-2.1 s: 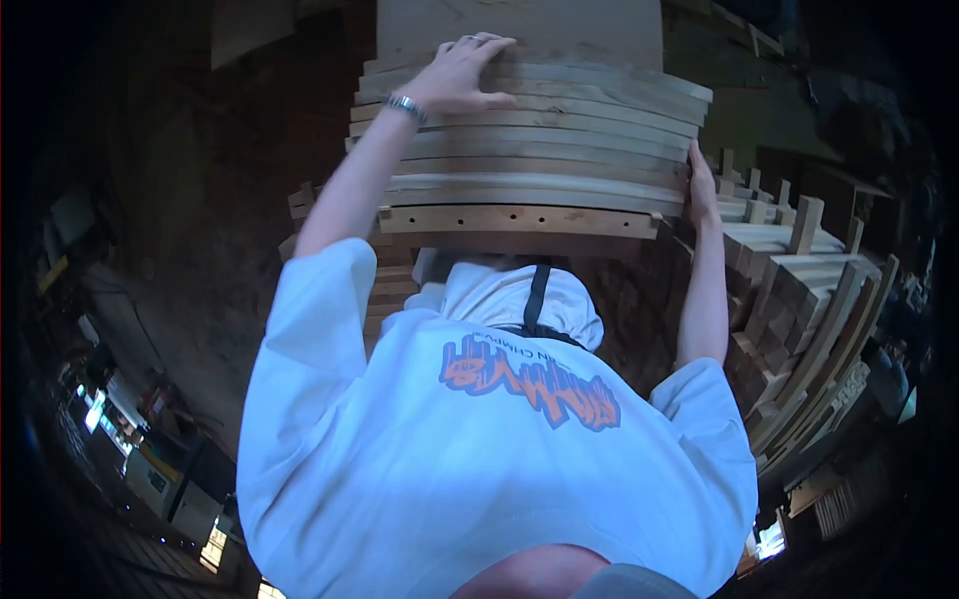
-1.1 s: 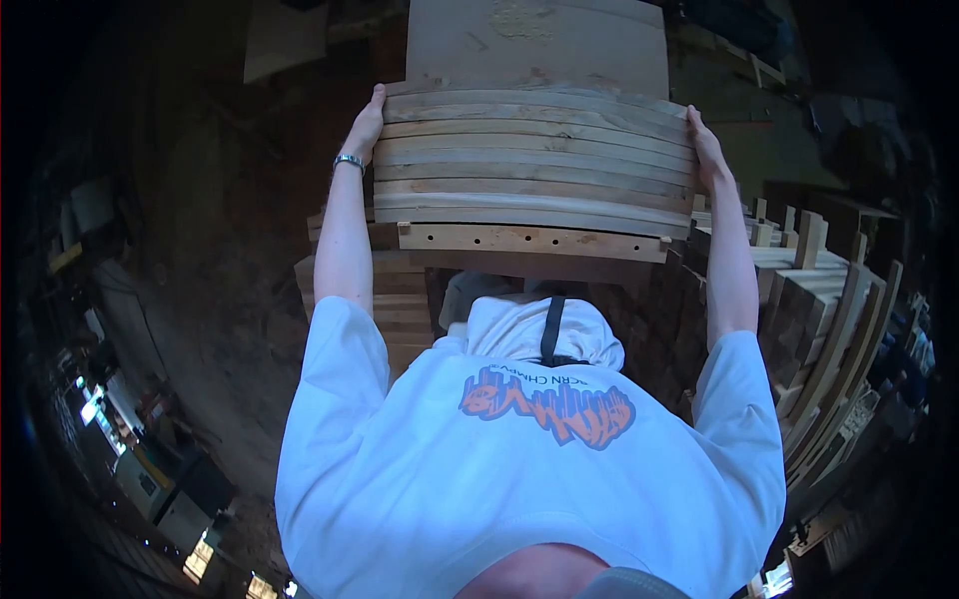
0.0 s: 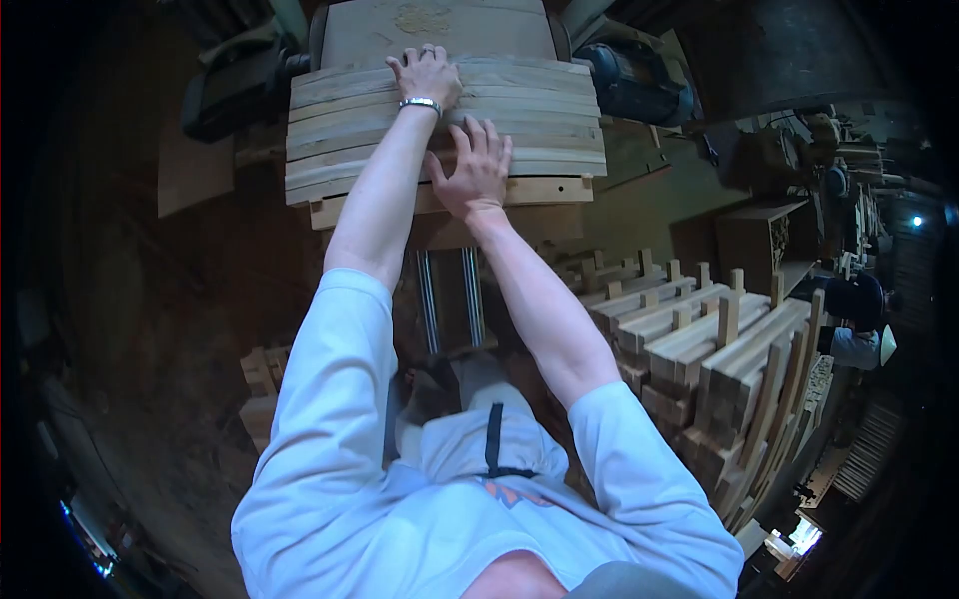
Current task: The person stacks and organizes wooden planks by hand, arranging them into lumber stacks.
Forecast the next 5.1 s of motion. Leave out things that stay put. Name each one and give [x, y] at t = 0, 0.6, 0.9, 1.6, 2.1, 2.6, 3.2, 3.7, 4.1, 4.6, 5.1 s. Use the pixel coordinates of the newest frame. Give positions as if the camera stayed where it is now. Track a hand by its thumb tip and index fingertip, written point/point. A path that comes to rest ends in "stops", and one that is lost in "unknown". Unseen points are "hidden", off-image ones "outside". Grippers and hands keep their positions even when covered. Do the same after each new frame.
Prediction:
bundle of curved wooden planks: [445, 90] [430, 25] [438, 6] [446, 121] [454, 263] [486, 277] [616, 480] [656, 553] outside [720, 557] [713, 567]
bundle of curved wooden planks: [445, 150] [437, 72] [437, 46] [450, 189] [467, 336] [467, 336] [478, 318] [552, 482] [691, 579] [724, 532] [718, 542]
sliding wooden saw table: [442, 82] [433, 29] [438, 11] [446, 110] [445, 257] stops
left hand: [453, 65]/[435, 51] [449, 4]/outside outside [460, 111]/[443, 83] [483, 291]/[475, 234] [477, 320]/[487, 230] [459, 371]/[492, 317] [532, 558]/[579, 499] outside/[715, 589] [745, 555]/[738, 547] [740, 562]/[740, 552]
right hand: [430, 160]/[455, 129] [423, 69]/[452, 43] [424, 44]/[451, 20] [429, 211]/[459, 170] [571, 218]/[600, 228] [517, 356]/[496, 324] [604, 526]/[600, 488] outside/[643, 563] outside/[722, 594] [750, 557]/[750, 541] outside

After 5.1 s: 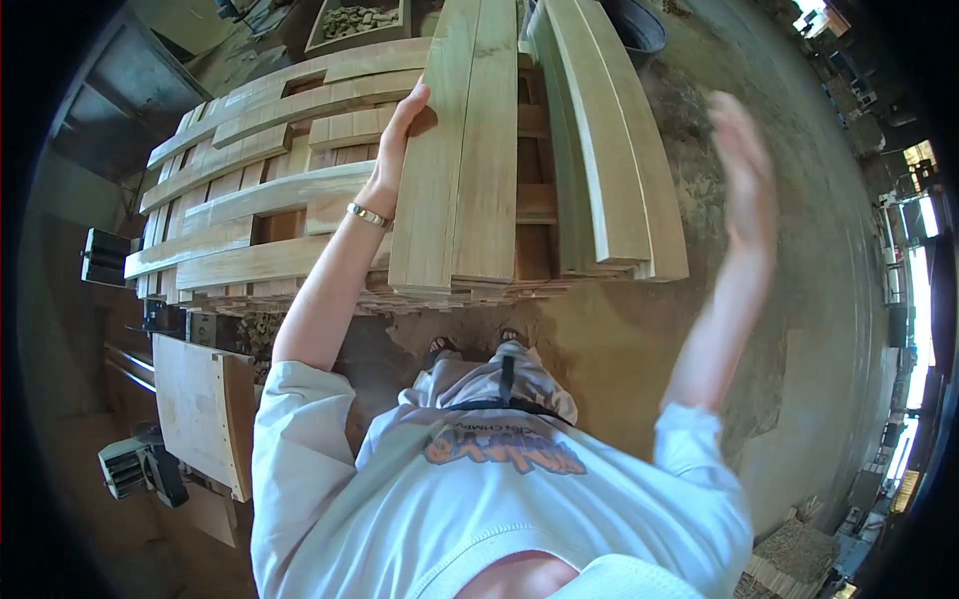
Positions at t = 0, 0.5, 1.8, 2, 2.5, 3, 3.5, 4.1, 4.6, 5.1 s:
bundle of curved wooden planks: [489, 150] [556, 157] hidden hidden hidden hidden hidden hidden hidden hidden
bundle of curved wooden planks: [435, 150] [501, 162] hidden hidden hidden hidden hidden hidden hidden hidden
bundle of curved wooden planks: hidden hidden [354, 512] [342, 507] [297, 543] [205, 443] [210, 435] [242, 432] stops
bundle of curved wooden planks: hidden hidden [522, 500] [524, 501] [475, 568] [268, 564] [206, 421] [224, 412] [220, 415] [214, 417]
left hand: [426, 89]/[460, 80] [485, 83]/[507, 86] [506, 524]/[510, 513] [516, 519]/[518, 511] [461, 585]/[469, 585] [271, 573]/[262, 576] [196, 442]/[172, 428] [222, 499]/[231, 494] [203, 487]/[217, 482] [228, 502]/[241, 494]
right hand: [720, 126]/[702, 104] [630, 105]/[611, 107] [351, 512]/[351, 503] [336, 511]/[338, 502] [298, 554]/[293, 538] [205, 431]/[178, 431] [206, 441]/[197, 431] [205, 342]/[221, 343] [182, 337]/[197, 338] [199, 343]/[216, 344]

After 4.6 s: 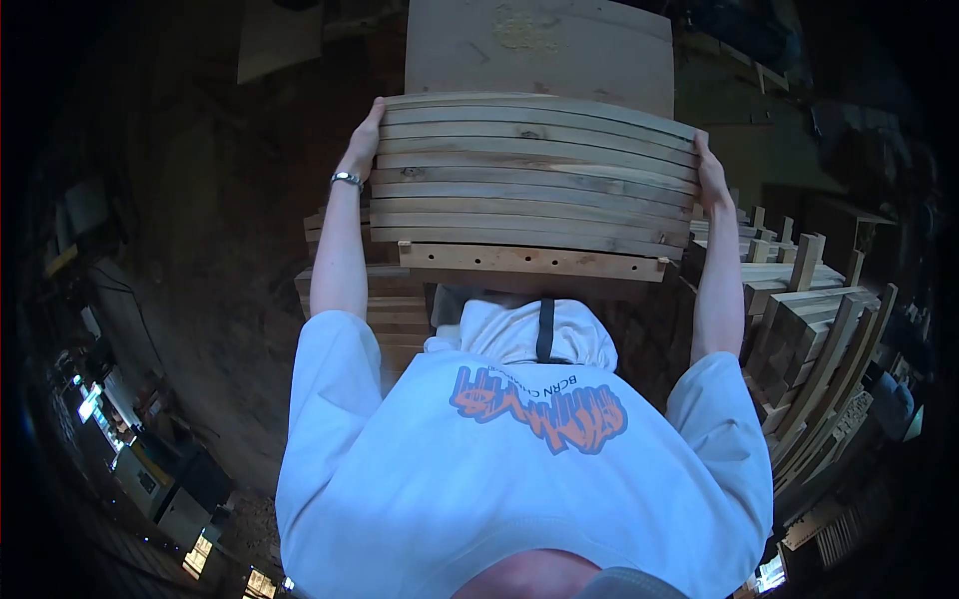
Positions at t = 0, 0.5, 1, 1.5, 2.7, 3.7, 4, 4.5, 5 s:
bundle of curved wooden planks: [532, 207] [533, 202] [539, 206] [547, 83] outside [542, 142] [542, 142] [559, 168] [612, 412]
bundle of curved wooden planks: [539, 135] [539, 128] [545, 120] [548, 24] outside [551, 71] [539, 110] [502, 109] [475, 289]
sliding wooden saw table: [536, 112] [536, 112] [544, 110] [548, 7] outside [547, 58] [444, 55] stops
left hand: [380, 98]/[393, 107] [374, 172]/[389, 172] [559, 132]/[543, 98] [561, 7]/outside outside [576, 95]/[578, 47] [556, 149]/[567, 83] [476, 214]/[476, 96] [419, 499]/[401, 445]
right hand: [700, 129]/[679, 134] [692, 192]/[671, 190] [504, 233]/[529, 204] [514, 98]/[536, 68] outside [617, 118]/[657, 112] [657, 113]/[679, 116] [566, 211]/[555, 137] [570, 474]/[656, 414]

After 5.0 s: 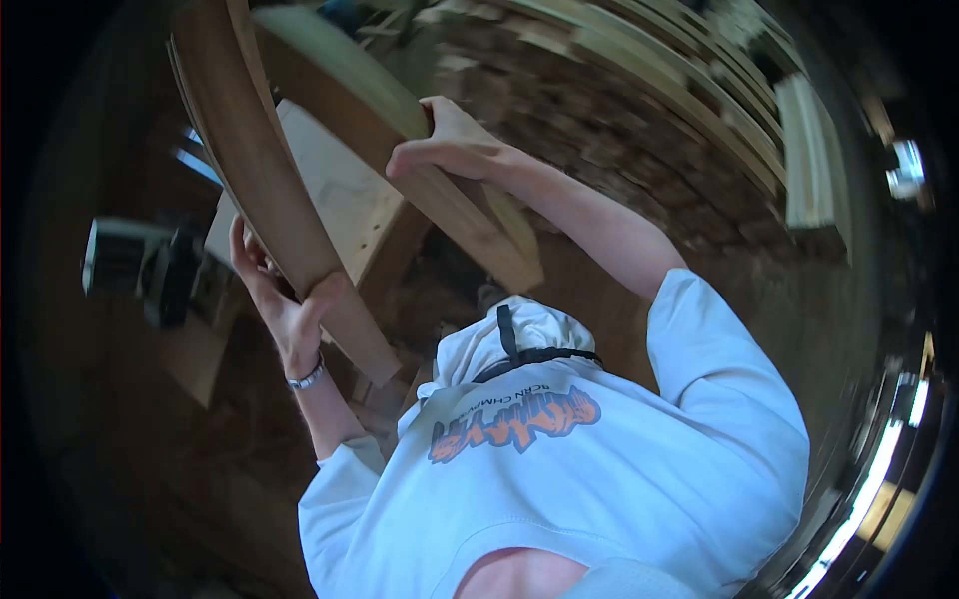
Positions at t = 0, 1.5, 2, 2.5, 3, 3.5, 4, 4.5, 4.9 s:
bundle of curved wooden planks: [405, 150] [786, 132] hidden hidden hidden hidden hidden hidden hidden
bundle of curved wooden planks: [270, 195] [768, 114] hidden hidden hidden hidden hidden hidden hidden
bundle of curved wooden planks: hidden hidden hidden [425, 527] [387, 461] [392, 513] [224, 424] [286, 280] [284, 273]
bundle of curved wooden planks: hidden hidden hidden [508, 524] [514, 490] [534, 511] [410, 556] [222, 318] [261, 256]
left hand: [333, 281]/[246, 217] [784, 86]/[775, 97] [781, 133]/[762, 111] [523, 491]/[527, 491] [516, 484]/[519, 475] [562, 496]/[560, 489] [465, 558]/[439, 559] [245, 368]/[198, 346] [264, 275]/[236, 249]
right hand: [393, 169]/[408, 116] [841, 162]/[828, 169] [881, 222]/[880, 202] [484, 448]/[478, 435] [384, 449]/[388, 440] [387, 467]/[385, 450] [279, 341]/[212, 331] [307, 294]/[266, 267] [327, 158]/[344, 150]

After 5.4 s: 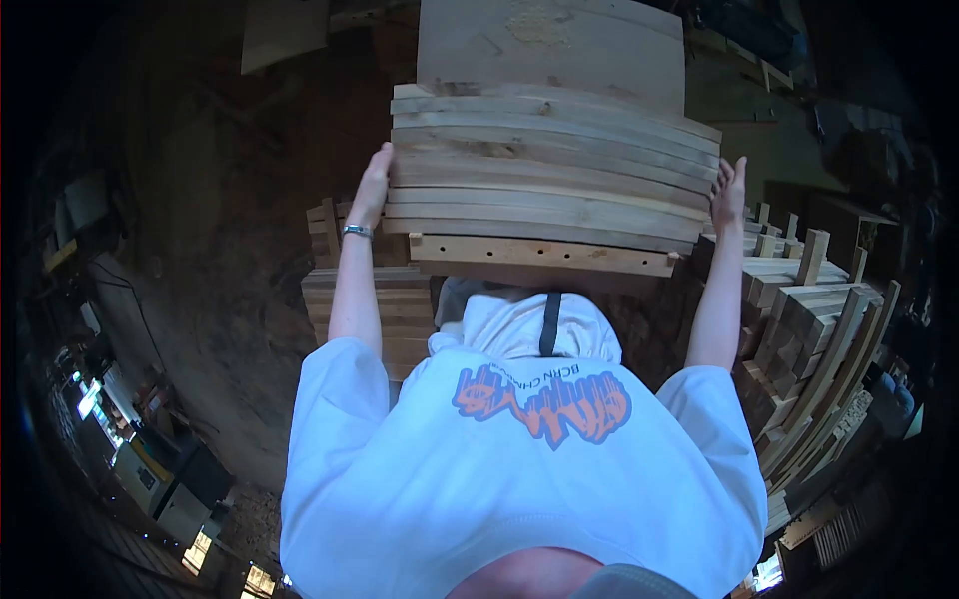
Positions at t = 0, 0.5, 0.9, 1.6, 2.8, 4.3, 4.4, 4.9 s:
bundle of curved wooden planks: [547, 202] [548, 205] [535, 247] [555, 77] outside [633, 233] [633, 233] [587, 221]
bundle of curved wooden planks: [554, 132] [554, 132] [546, 150] [556, 18] outside [640, 161] [646, 194] [686, 386]
sliding wooden saw table: [550, 105] [550, 105] [552, 105] [559, 4] outside [557, 89] stops
left hand: [384, 139]/[393, 140] [377, 144]/[391, 143] [419, 173]/[386, 152] [578, 1]/outside outside [589, 188]/[615, 100] [605, 194]/[618, 124] [537, 229]/[582, 155]
right hand: [740, 157]/[714, 155] [718, 162]/[690, 159] [661, 208]/[697, 192] [535, 96]/[561, 68] outside [593, 196]/[594, 158] [603, 222]/[605, 175] [640, 407]/[671, 342]

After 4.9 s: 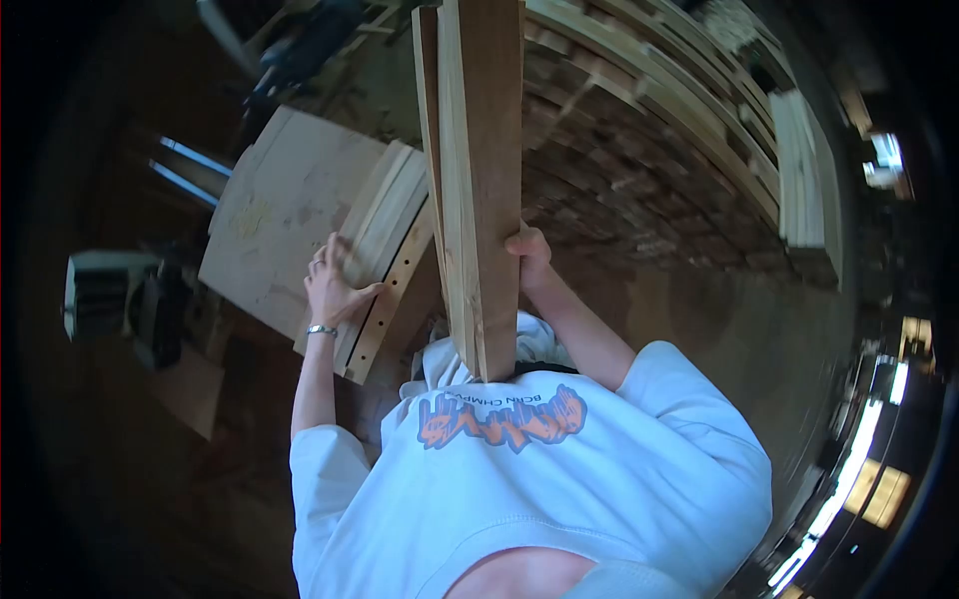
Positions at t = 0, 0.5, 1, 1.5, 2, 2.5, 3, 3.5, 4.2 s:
bundle of curved wooden planks: [375, 247] [376, 256] [777, 187] [774, 134] [777, 138] [756, 142] hidden hidden hidden
bundle of curved wooden planks: [479, 195] [691, 248] [814, 212] [808, 163] [843, 170] [809, 174] hidden hidden hidden
bundle of curved wooden planks: hidden hidden hidden hidden hidden hidden hidden [451, 492] [426, 456]
left hand: [380, 288]/[333, 232] [361, 302]/[330, 240] [790, 186]/[764, 160] [801, 120]/[798, 137] [788, 116]/[774, 116] [783, 132]/[781, 139] [715, 255]/[702, 228] [550, 477]/[555, 473] [525, 467]/[526, 458]
right hand: [504, 246]/[473, 200] [679, 277]/[647, 235] [818, 175]/[789, 150] [809, 133]/[791, 114] [860, 224]/[857, 208] [842, 241]/[831, 236] [867, 316]/[868, 287] [466, 456]/[457, 446] [419, 445]/[414, 432]

